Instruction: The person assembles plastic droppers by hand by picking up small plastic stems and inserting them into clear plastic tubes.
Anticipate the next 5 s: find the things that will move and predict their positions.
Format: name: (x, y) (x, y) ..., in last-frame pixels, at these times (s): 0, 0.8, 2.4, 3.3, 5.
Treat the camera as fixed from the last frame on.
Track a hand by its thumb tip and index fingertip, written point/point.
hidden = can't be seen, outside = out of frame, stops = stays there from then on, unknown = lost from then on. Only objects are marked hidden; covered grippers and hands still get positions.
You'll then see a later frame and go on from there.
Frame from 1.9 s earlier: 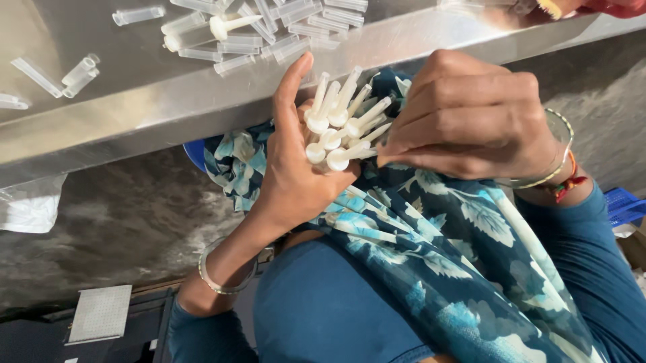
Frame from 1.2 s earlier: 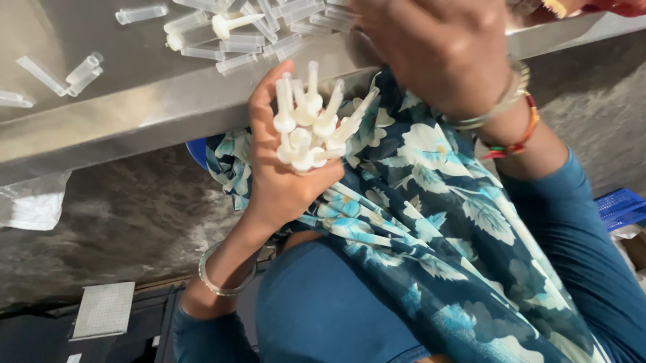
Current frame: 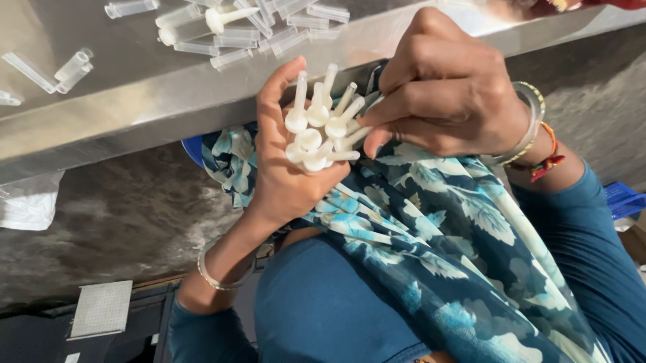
bunch of white droppers with clear caps: (321, 127) (335, 124) (353, 128) (371, 152) hidden
left hand: (350, 160)/(296, 72) (350, 156)/(302, 69) (360, 148)/(305, 59) (359, 179)/(332, 66) outside

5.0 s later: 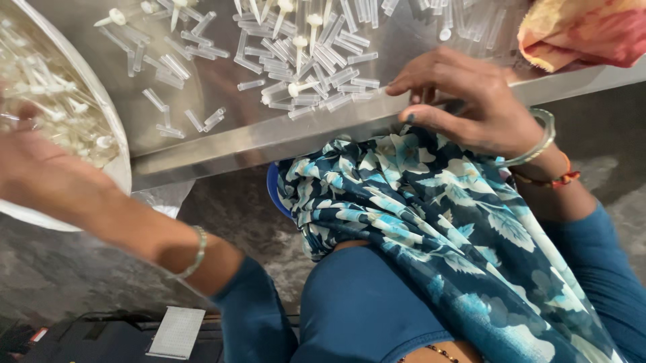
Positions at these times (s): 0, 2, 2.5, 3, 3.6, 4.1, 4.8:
right hand: (404, 118)/(394, 91) (380, 40)/(344, 30) (362, 19)/outside (369, 48)/outside (286, 46)/outside outside outside

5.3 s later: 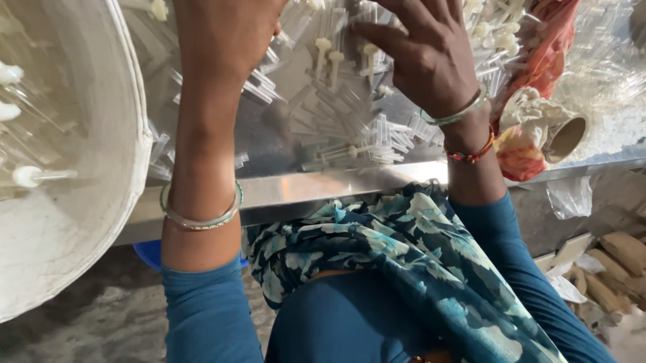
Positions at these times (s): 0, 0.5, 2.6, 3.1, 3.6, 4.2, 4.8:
bunch of white pointed droppers: hidden (315, 1) hidden hidden hidden (344, 0) (344, 1)
small handful of white dropper stems: hidden hidden (298, 44) (330, 57) (431, 0) hidden hidden
left hand: outside/(283, 8) outside/(301, 10) unknown
right hand: (413, 38)/(370, 24) (397, 51)/(366, 53) (330, 33)/(314, 16) (351, 82)/(335, 33) (408, 23)/(399, 15) (381, 32)/outside (373, 55)/outside

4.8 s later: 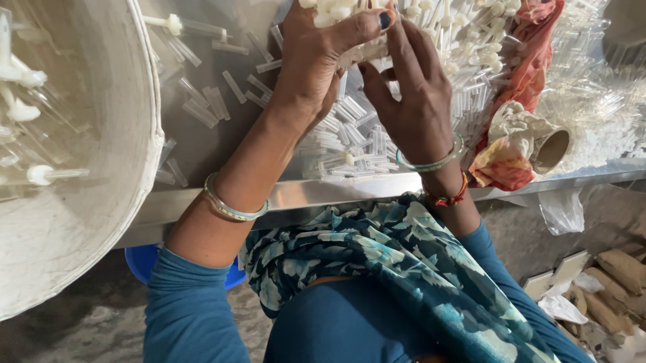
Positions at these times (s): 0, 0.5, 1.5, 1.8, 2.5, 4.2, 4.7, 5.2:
bunch of white pointed droppers: (345, 14) (338, 14) (355, 19) (352, 18) (400, 44) (402, 27) (387, 8) (378, 27)
left hand: (377, 27)/outside (361, 15)/(371, 6) (384, 43)/(382, 3) (379, 44)/(382, 4) (414, 93)/(413, 50) (415, 91)/(422, 3) (407, 69)/outside (392, 84)/outside
right hand: (370, 65)/(391, 13) (422, 39)/(444, 9) (379, 65)/(398, 25) (374, 76)/(394, 28) (483, 56)/outside unknown

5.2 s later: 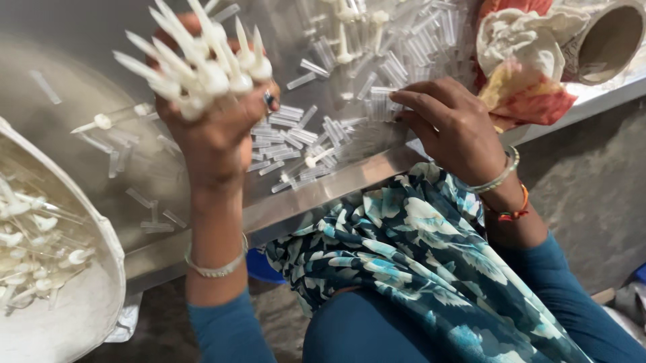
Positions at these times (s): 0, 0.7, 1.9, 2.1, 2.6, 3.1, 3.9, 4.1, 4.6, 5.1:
bunch of white pointed droppers: (205, 67) (351, 206) (349, 205) (346, 205) (346, 205) (351, 208) (347, 207) (348, 208) (354, 208) (347, 206)
left hand: (264, 103)/(202, 28) (381, 228)/(349, 184) (378, 220)/(349, 182) (376, 222)/(340, 179) (375, 221)/(343, 178) (378, 227)/(347, 182) (375, 226)/(343, 179) (373, 227)/(345, 179) (381, 231)/(360, 187) (374, 226)/(344, 179)
right hand: (401, 117)/(393, 97) (426, 151)/(416, 137) (458, 264)/(446, 238) (422, 180)/(421, 167) (411, 106)/(415, 100) (409, 190)/(401, 182) (417, 158)/(409, 152) (414, 192)/(399, 183) (397, 206)/(401, 193) (399, 115)/(378, 109)

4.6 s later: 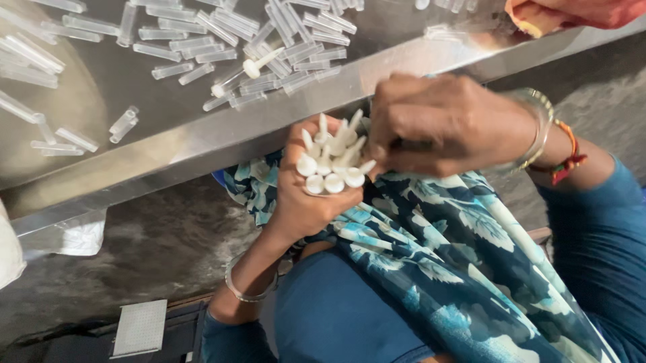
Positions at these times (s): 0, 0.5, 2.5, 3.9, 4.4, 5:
bunch of white pointed droppers: (331, 159) (322, 157) (328, 159) (357, 175) (349, 168) (358, 173)
left hand: (363, 189)/(340, 133) (355, 183)/(320, 122) (356, 184)/(326, 128) (377, 200)/(357, 139) (366, 194)/(349, 134) (372, 199)/(354, 141)
right hand: (380, 169)/(386, 155) (402, 28)/(369, 16) (376, 45)/(355, 13) (406, 157)/(392, 146) (406, 64)/(403, 55) (405, 123)/(394, 110)

